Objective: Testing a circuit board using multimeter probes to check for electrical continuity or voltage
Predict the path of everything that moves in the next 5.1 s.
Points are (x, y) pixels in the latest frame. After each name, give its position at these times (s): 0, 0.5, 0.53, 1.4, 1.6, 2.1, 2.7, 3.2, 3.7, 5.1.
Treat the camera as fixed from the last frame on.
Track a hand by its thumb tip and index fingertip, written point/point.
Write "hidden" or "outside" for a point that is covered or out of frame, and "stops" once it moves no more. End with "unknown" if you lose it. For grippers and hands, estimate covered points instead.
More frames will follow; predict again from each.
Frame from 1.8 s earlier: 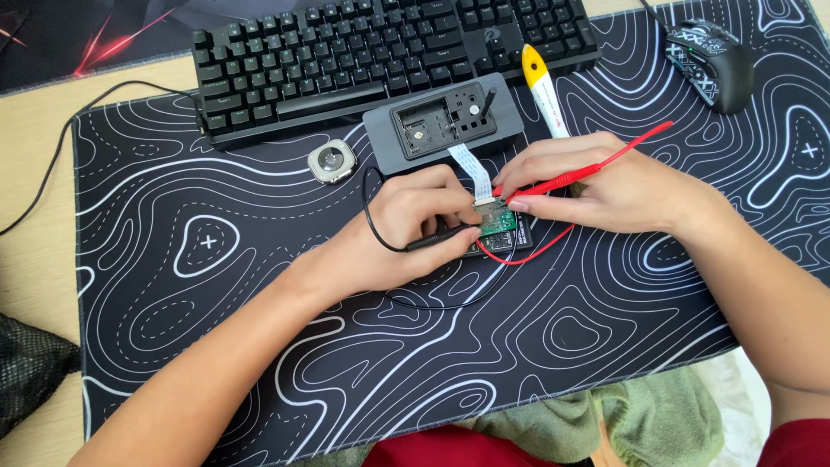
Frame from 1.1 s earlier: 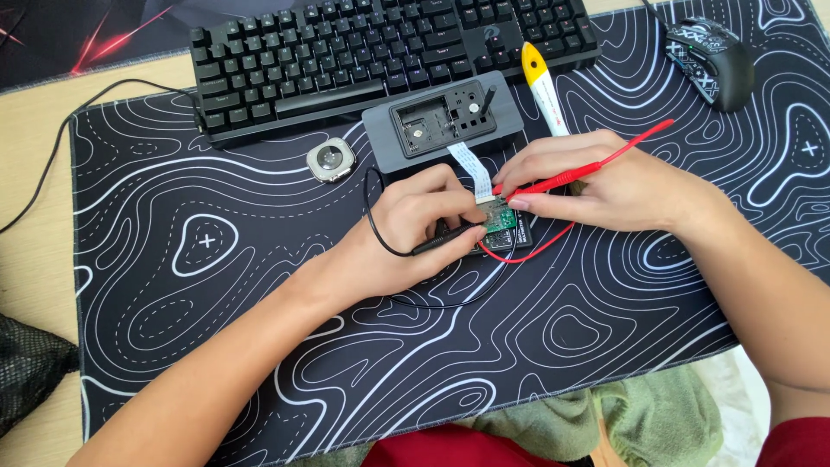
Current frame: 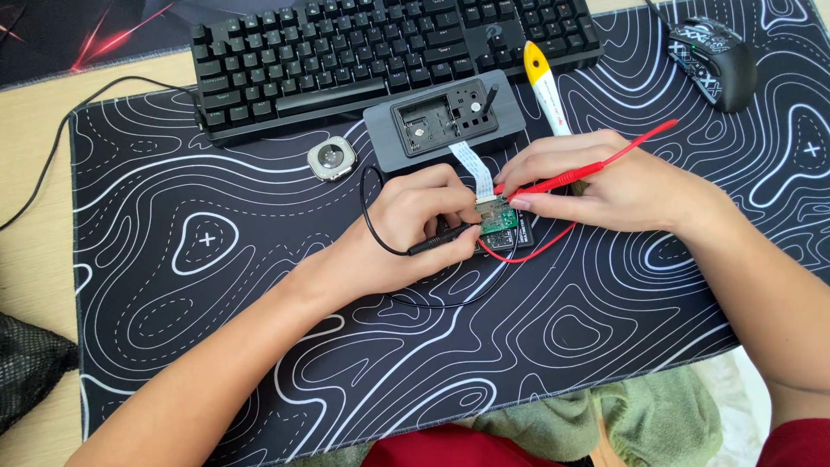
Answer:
left hand: (480, 234)/(474, 233) (482, 235)/(478, 232) (482, 236)/(479, 232) (480, 235)/(474, 235) (483, 234)/(478, 232) (482, 235)/(483, 227) (482, 233)/(484, 226) (482, 233)/(484, 226) (485, 234)/(484, 228) (483, 239)/(490, 220)

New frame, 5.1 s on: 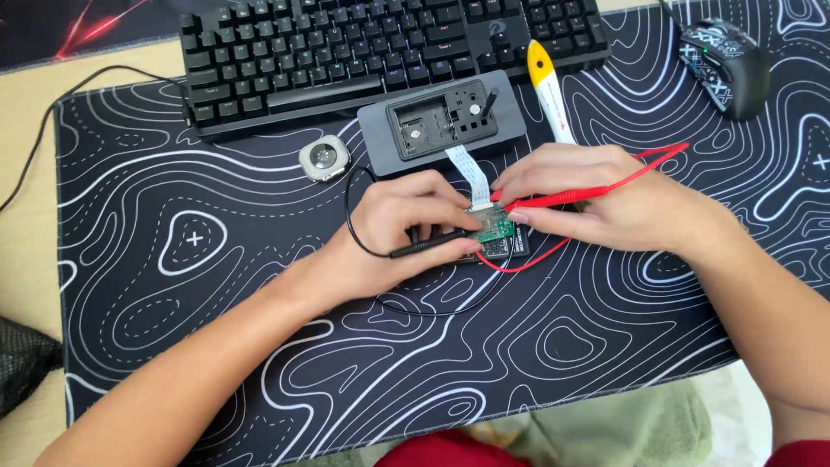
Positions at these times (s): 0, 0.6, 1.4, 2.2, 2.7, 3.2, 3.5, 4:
red multimeter probe: (560, 197) (563, 206) (563, 200) (567, 196) (563, 198) (568, 209) (549, 217) (551, 205)
black multimeter probe: (427, 244) (430, 247) (430, 253) (425, 257) stops

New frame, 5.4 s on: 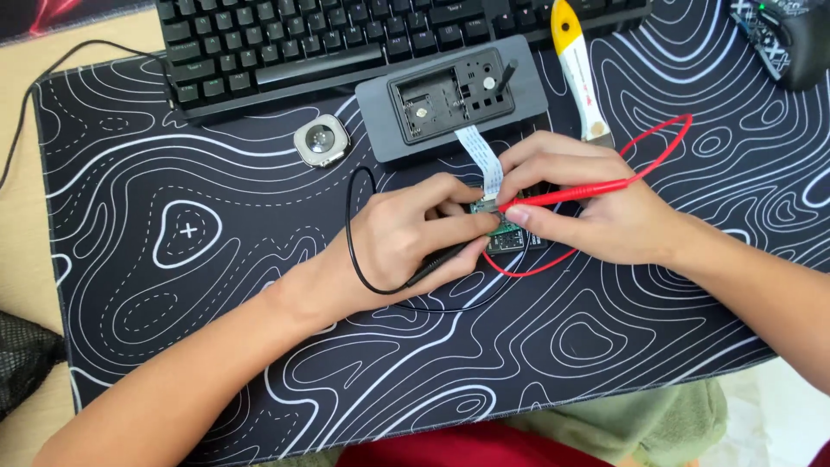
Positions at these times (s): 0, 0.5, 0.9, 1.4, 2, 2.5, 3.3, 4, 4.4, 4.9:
right hand: (508, 214)/(497, 204) (510, 210)/(503, 205) (509, 212)/(502, 206) (511, 208)/(505, 204) (510, 209)/(502, 207) (513, 214)/(501, 207) (526, 217)/(503, 200) stops

